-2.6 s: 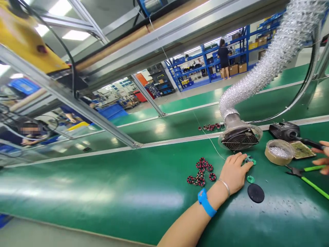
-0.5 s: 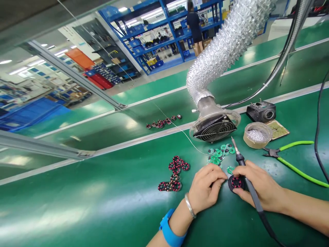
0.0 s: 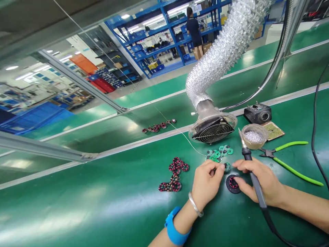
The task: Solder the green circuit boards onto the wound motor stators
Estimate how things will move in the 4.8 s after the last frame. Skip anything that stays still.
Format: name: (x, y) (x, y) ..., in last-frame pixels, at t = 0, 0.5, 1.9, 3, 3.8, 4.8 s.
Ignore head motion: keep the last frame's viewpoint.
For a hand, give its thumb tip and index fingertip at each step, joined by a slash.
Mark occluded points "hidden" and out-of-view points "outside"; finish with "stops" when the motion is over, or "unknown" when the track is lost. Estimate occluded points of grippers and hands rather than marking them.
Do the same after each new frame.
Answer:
soldering iron: (253, 175) (248, 181) stops
round green circuit board: (227, 167) (229, 176) (233, 183) stops
left hand: (223, 165)/(225, 172) (226, 173)/(225, 182) (232, 193)/(230, 190) (231, 192)/(231, 196) (213, 179)/(217, 182) (223, 186)/(225, 188)
right hand: (240, 178)/(237, 171) (238, 180)/(230, 177) (237, 190)/(231, 178) (239, 184)/(231, 178) stops

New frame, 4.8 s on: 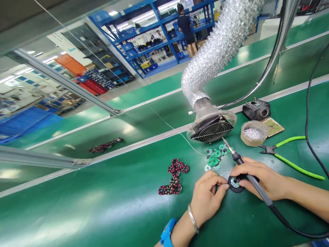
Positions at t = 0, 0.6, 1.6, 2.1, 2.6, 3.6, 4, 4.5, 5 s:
soldering iron: (250, 177) (248, 183) (249, 189) (268, 198) (295, 179) (270, 188) (269, 187) (292, 178) (298, 180)
green-handled cutting pliers: (282, 152) (282, 152) (282, 152) (282, 152) (282, 152) (255, 190) (256, 191) (276, 170) (285, 148)
right hand: (241, 181)/(233, 178) (240, 186)/(230, 183) (242, 189)/(230, 188) (267, 202)/(251, 184) (284, 177)/(276, 165) (255, 193)/(253, 183) (256, 194)/(253, 185) (272, 175)/(272, 165) (276, 170)/(267, 162)

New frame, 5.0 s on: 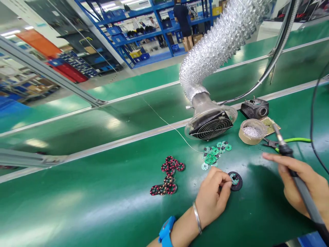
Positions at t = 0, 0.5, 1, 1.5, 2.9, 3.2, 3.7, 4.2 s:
soldering iron: (297, 178) (248, 183) (260, 180) (266, 210) (262, 209) (264, 208) (268, 205) (249, 182)
right hand: (275, 168)/(267, 161) (241, 182)/(230, 182) (249, 179)/(238, 175) (268, 209)/(258, 207) (263, 210)/(252, 208) (266, 209)/(256, 208) (269, 204)/(258, 201) (238, 180)/(227, 178)

